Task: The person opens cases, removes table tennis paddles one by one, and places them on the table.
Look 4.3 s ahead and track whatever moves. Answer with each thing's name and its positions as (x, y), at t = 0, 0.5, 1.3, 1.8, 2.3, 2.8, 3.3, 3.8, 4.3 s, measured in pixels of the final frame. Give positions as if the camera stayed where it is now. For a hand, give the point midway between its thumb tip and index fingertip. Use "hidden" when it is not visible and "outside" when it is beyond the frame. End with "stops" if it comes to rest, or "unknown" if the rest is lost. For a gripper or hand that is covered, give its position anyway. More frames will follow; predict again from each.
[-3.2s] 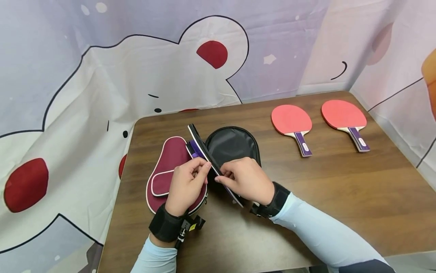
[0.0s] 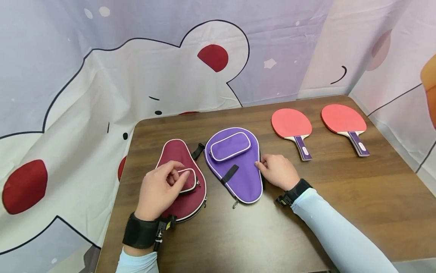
purple paddle case: (235, 162) (235, 162) (235, 162) (235, 162) (235, 162) (235, 162) (235, 162) (222, 150) (225, 153)
maroon paddle case: (179, 180) (179, 180) (177, 181) (170, 185) (191, 183) (225, 175) (239, 170) (255, 168) (263, 165)
left hand: (187, 173) (178, 183) (172, 185) (171, 186) (199, 176) (222, 173) (234, 171) (216, 144) (221, 153)
right hand: (261, 167) (262, 167) (262, 168) (260, 160) (226, 166) (230, 170) (244, 171) (259, 167) (270, 165)

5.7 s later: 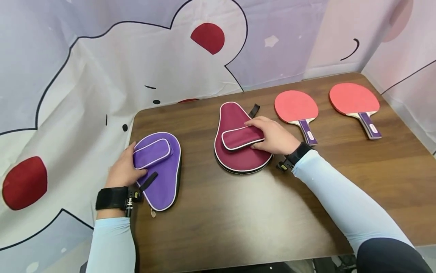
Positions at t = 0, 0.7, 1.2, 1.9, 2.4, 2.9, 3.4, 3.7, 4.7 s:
left hand: (140, 156) (237, 140) (234, 144) (236, 144) (235, 145) (233, 146) (234, 146) (235, 151) (220, 152)
right hand: (251, 135) (277, 155) (277, 150) (276, 151) (276, 153) (273, 157) (269, 160) (273, 156) (284, 145)

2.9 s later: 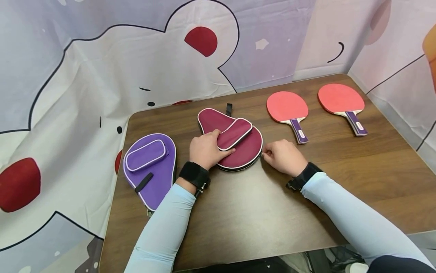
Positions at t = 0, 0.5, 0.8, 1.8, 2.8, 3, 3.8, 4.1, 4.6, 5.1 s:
maroon paddle case: (232, 140) (230, 139) (229, 140) (235, 146) (233, 140) (231, 140) (224, 144) (223, 144) stops
left hand: (227, 145) (228, 145) (229, 149) (215, 151) (215, 156) (216, 159) (218, 167) (220, 167) stops
right hand: (266, 155) (262, 158) (266, 154) (276, 143) (269, 149) (264, 151) (249, 157) (244, 163) (240, 173) (237, 184)

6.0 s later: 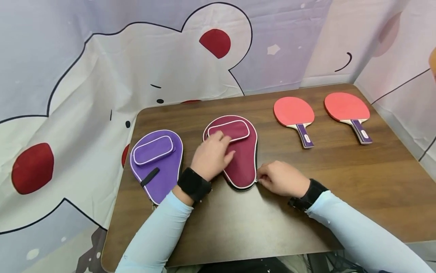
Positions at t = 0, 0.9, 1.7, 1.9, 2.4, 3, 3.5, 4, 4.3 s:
maroon paddle case: (234, 149) (232, 143) (232, 141) (232, 142) (234, 151) (221, 150) (211, 162) (205, 166) (206, 167)
dark red paddle with sticker: hidden hidden hidden hidden hidden (204, 136) (204, 136) (212, 147) (216, 147)
left hand: (232, 149) (225, 133) (225, 133) (226, 133) (229, 141) (222, 140) (195, 143) (172, 158) (171, 161)
right hand: (261, 181) (276, 155) (263, 174) (260, 175) (261, 162) (236, 159) (208, 177) (241, 172) (244, 170)

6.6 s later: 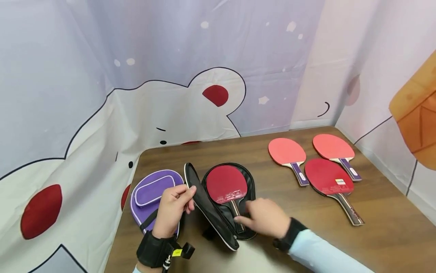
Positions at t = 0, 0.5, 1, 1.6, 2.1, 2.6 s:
maroon paddle case: (219, 207) (214, 209) (208, 207) (211, 208) (211, 204) (212, 204)
dark red paddle: (227, 188) (225, 189) (260, 182) (274, 186) stops
left hand: (195, 197) (192, 200) (178, 199) (188, 191) (195, 190) (199, 191)
right hand: (248, 218) (240, 212) (274, 209) (287, 212) (217, 223) (223, 214)

